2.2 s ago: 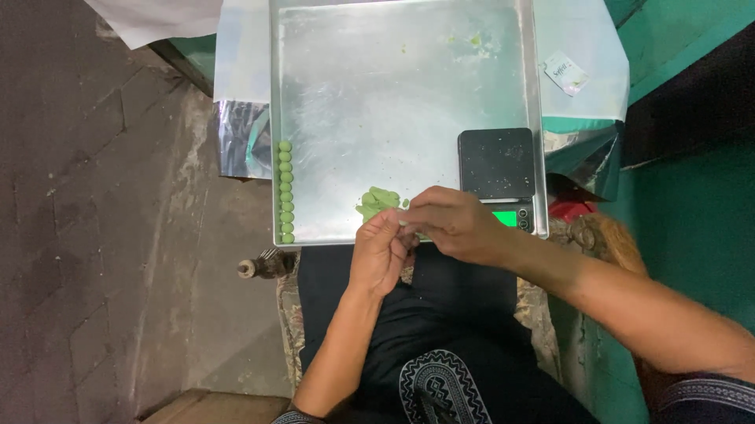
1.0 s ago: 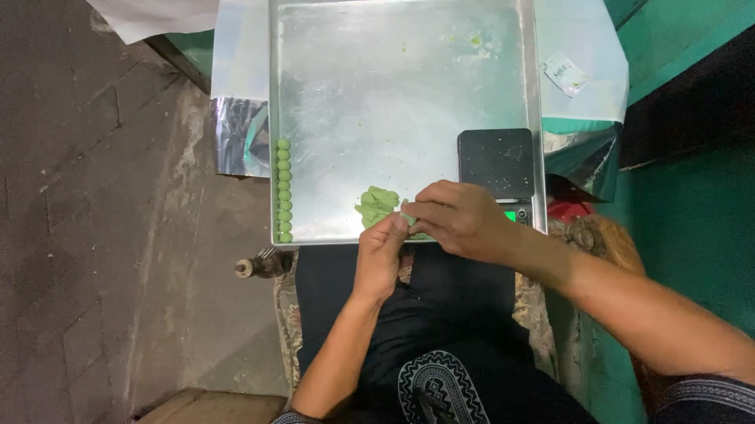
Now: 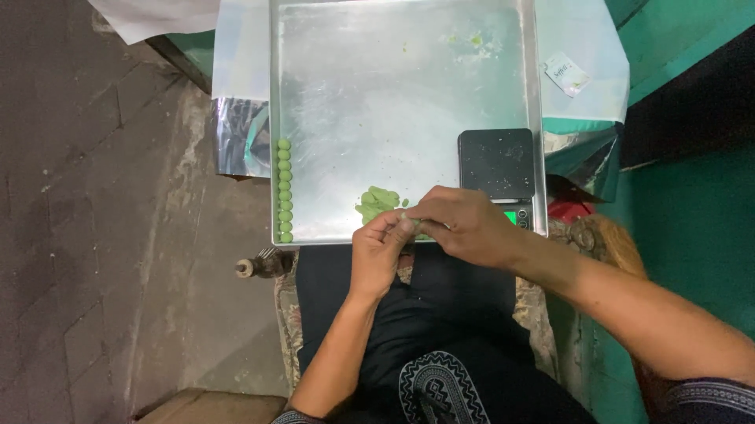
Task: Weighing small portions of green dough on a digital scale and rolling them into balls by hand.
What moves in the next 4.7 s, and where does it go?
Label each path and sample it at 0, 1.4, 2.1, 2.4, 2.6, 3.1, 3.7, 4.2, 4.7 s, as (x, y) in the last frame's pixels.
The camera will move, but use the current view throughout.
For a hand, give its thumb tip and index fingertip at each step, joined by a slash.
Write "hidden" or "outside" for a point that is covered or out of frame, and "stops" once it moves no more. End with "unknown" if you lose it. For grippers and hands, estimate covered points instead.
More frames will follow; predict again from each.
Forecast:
small green dough ball: (408, 223) (405, 225) (392, 233) (373, 214) (372, 212) (372, 211) (408, 239) (427, 218) (427, 243)
left hand: (410, 220)/(414, 219) (396, 219)/(412, 215) (386, 227)/(405, 241) (364, 206)/(391, 209) (363, 204)/(392, 206) (363, 207)/(391, 210) (400, 232)/(417, 251) (421, 226)/(421, 217) (418, 228)/(429, 235)
right hand: (413, 225)/(407, 218) (405, 233)/(402, 222) (383, 240)/(380, 231) (358, 223)/(354, 208) (363, 220)/(362, 206) (366, 221)/(364, 205) (402, 250)/(399, 230) (428, 221)/(431, 213) (424, 248)/(424, 232)

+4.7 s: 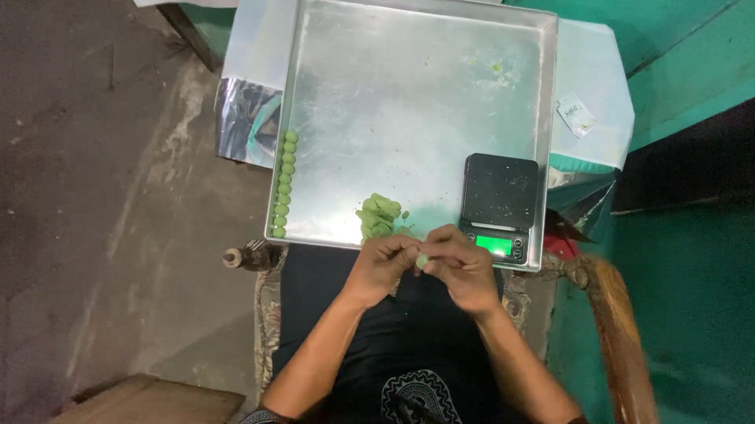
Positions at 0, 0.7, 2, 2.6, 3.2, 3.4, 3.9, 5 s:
small green dough ball: (422, 260) (415, 251) (410, 261) (409, 245) (413, 246) (413, 250) (415, 258) (412, 248)
left hand: (416, 244)/(425, 252) (412, 234)/(423, 244) (404, 250)/(406, 268) (407, 235)/(418, 237) (410, 243)/(429, 239) (410, 239)/(429, 241) (417, 248)/(429, 260) (412, 247)/(431, 248)
right hand: (419, 265)/(421, 248) (411, 251)/(417, 246) (411, 265)/(415, 255) (406, 250)/(409, 238) (416, 248)/(417, 240) (402, 257)/(414, 242) (410, 267)/(409, 247) (412, 254)/(415, 241)

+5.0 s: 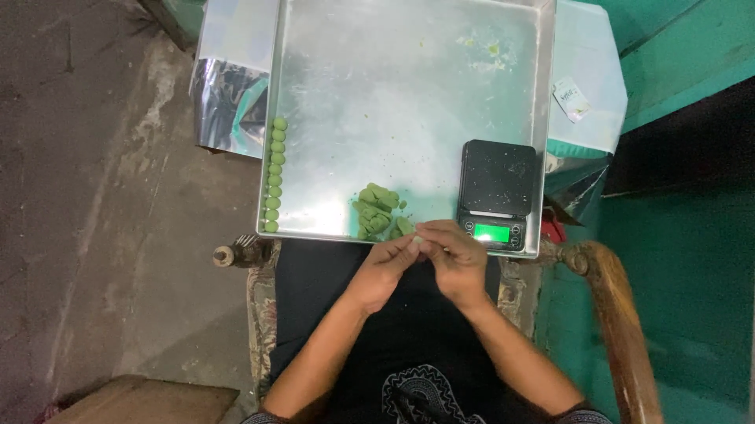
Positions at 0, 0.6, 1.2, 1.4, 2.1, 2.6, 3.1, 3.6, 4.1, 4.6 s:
small green dough ball: (419, 240) (424, 260) (422, 255) (423, 261) (422, 252) (407, 252) (409, 275) (401, 272) (405, 270) (398, 277)
left hand: (420, 239)/(438, 239) (427, 251)/(441, 261) (421, 239)/(433, 259) (426, 245)/(440, 265) (416, 237)/(432, 252) (399, 249)/(403, 246) (407, 263)/(424, 259) (400, 258)/(418, 266) (404, 262)/(424, 269) (404, 268)/(420, 282)
right hand: (420, 246)/(422, 233) (421, 270)/(421, 250) (413, 257)/(423, 249) (418, 270)/(414, 245) (412, 256)/(416, 241) (405, 257)/(409, 253) (401, 282)/(402, 265) (393, 274)/(398, 262) (396, 271)/(394, 259) (398, 283)/(392, 270)

